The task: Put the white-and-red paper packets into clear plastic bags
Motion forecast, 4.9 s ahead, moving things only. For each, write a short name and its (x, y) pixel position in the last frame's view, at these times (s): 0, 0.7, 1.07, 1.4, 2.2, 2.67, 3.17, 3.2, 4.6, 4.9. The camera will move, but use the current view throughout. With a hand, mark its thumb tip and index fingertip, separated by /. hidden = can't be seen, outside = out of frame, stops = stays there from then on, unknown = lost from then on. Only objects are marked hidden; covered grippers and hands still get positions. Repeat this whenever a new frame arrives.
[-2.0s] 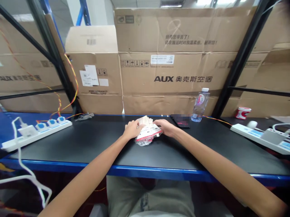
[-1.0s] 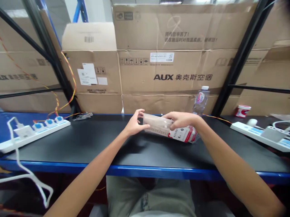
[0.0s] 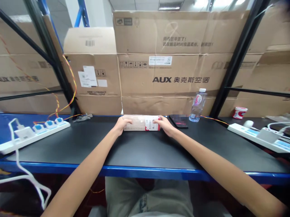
left hand: (133, 123)/(133, 119) (134, 123)/(131, 120) (135, 123)/(133, 120) (136, 126)/(131, 118) (146, 134)/(147, 129) (148, 143)/(149, 130) (147, 146)/(148, 131) (147, 146)/(148, 131) (149, 122)/(150, 120) (144, 127)/(139, 115)
right hand: (154, 122)/(154, 119) (159, 122)/(158, 119) (158, 122)/(159, 116) (160, 123)/(161, 119) (149, 137)/(143, 134) (153, 143)/(149, 131) (153, 145)/(149, 131) (153, 145)/(149, 132) (158, 122)/(157, 115) (161, 120)/(162, 115)

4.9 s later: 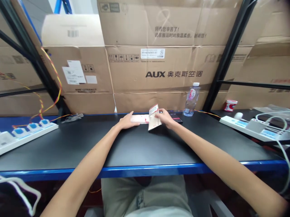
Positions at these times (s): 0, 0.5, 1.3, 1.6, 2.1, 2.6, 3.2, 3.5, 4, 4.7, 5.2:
stack of white-and-red packets: (140, 119) (134, 119) (115, 122) (112, 123) stops
white-and-red packet in clear sleeve: (155, 118) (154, 115) (151, 123) (148, 122) (144, 124) (144, 123) (143, 123) (144, 122) stops
left hand: (139, 124)/(133, 112) (135, 124)/(126, 120) (121, 124)/(111, 122) (131, 119)/(126, 118) (140, 122)/(138, 124) (140, 121)/(139, 122) (135, 117)/(136, 121) (135, 120)/(138, 120) (140, 121)/(140, 118) (140, 122)/(139, 124) (141, 120)/(139, 121)
right hand: (155, 116)/(156, 111) (156, 114)/(155, 110) (152, 121)/(152, 116) (150, 122)/(150, 112) (146, 128)/(146, 113) (147, 126)/(146, 113) (146, 127)/(147, 114) (146, 126)/(147, 112) stops

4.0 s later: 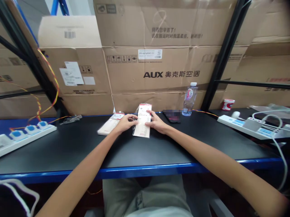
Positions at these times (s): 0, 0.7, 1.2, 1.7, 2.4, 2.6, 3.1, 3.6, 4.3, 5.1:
white-and-red packet in clear sleeve: (143, 121) (143, 121) (144, 121) (143, 118) (142, 118) (143, 116) (141, 125) (141, 120) (136, 123) (137, 123)
clear stencil ruler: hidden hidden hidden hidden hidden (134, 119) (136, 109) (156, 119) (159, 124) (158, 124)
left hand: (139, 122)/(138, 119) (139, 122)/(137, 124) (140, 121)/(138, 122) (139, 118)/(138, 117) (143, 125)/(143, 124) (139, 120)/(138, 120) (133, 113)/(131, 114) (143, 129)/(144, 128) (137, 126)/(140, 125) (132, 124)/(135, 121)
right hand: (146, 125)/(147, 111) (145, 125)/(147, 112) (145, 124)/(148, 112) (146, 123)/(148, 107) (144, 124)/(147, 104) (146, 120)/(149, 105) (146, 123)/(146, 113) (156, 117)/(155, 111) (159, 119)/(156, 118) (158, 121)/(156, 121)

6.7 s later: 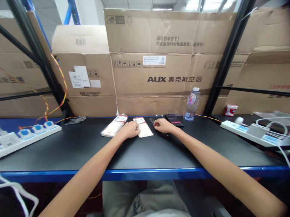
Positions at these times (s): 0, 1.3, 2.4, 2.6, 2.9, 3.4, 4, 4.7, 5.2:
white-and-red packet in clear sleeve: hidden hidden hidden hidden (116, 125) (116, 126) (118, 123) (145, 130) (140, 126)
clear stencil ruler: (160, 128) (157, 125) (155, 124) (155, 124) (156, 125) (159, 125) (159, 124) hidden hidden
left hand: (140, 130)/(140, 130) (143, 132)/(143, 126) (145, 128)/(143, 129) (144, 129)/(143, 127) (131, 120)/(130, 120) (116, 124)/(115, 120) (116, 116)/(114, 113) (142, 121)/(142, 116) (137, 118)/(138, 115)
right hand: (157, 128)/(155, 128) (155, 126)/(155, 127) (158, 124)/(154, 122) (158, 123)/(154, 121) (158, 126)/(156, 127) (159, 125)/(157, 125) (159, 127)/(157, 126) (145, 122)/(145, 118) (146, 122)/(150, 115)

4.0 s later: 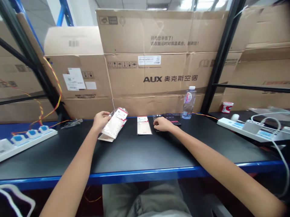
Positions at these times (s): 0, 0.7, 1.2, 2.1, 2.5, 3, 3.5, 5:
white-and-red packet in clear sleeve: (115, 124) (142, 131) (137, 127) (146, 124) (143, 123) (141, 123) (159, 115) (140, 128)
clear stencil ruler: hidden hidden hidden hidden hidden (140, 125) (129, 120) (156, 125)
left hand: (112, 118)/(111, 115) (139, 122)/(139, 116) (134, 119)/(134, 116) (139, 123)/(136, 121) (139, 121)/(137, 119) (144, 126)/(143, 124) (131, 118)/(129, 119) (139, 126)/(137, 120)
right hand: (156, 127)/(154, 126) (141, 122)/(142, 119) (143, 123)/(146, 115) (149, 116)/(149, 113) (148, 116)/(150, 113) (147, 119)/(148, 116) (161, 111)/(162, 110) (154, 123)/(153, 117)

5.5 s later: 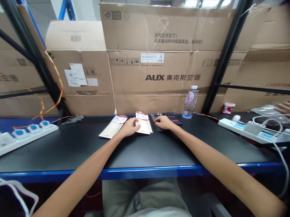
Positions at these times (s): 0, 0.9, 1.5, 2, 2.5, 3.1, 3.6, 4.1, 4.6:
white-and-red packet in clear sleeve: (150, 127) (145, 126) (144, 125) (144, 124) (141, 123) (133, 113) (144, 134) (140, 126) (140, 125)
white-and-red packet in clear sleeve: (143, 124) (144, 124) (143, 124) (143, 123) (139, 121) (133, 113) (142, 133) (140, 126) (140, 125)
clear stencil ruler: (158, 124) (158, 124) (159, 118) stops
left hand: (140, 126)/(139, 122) (147, 133)/(141, 121) (133, 127)/(133, 123) (141, 126)/(139, 120) (137, 123)/(135, 121) (144, 123)/(143, 119) (141, 128)/(142, 126) (137, 124)/(135, 122) (138, 122)/(137, 120)
right hand: (157, 123)/(154, 124) (154, 121)/(154, 120) (144, 132)/(143, 125) (147, 128)/(146, 123) (143, 128)/(144, 121) (151, 117)/(151, 115) (153, 117)/(152, 115) (145, 129)/(144, 124) (141, 133)/(141, 125)

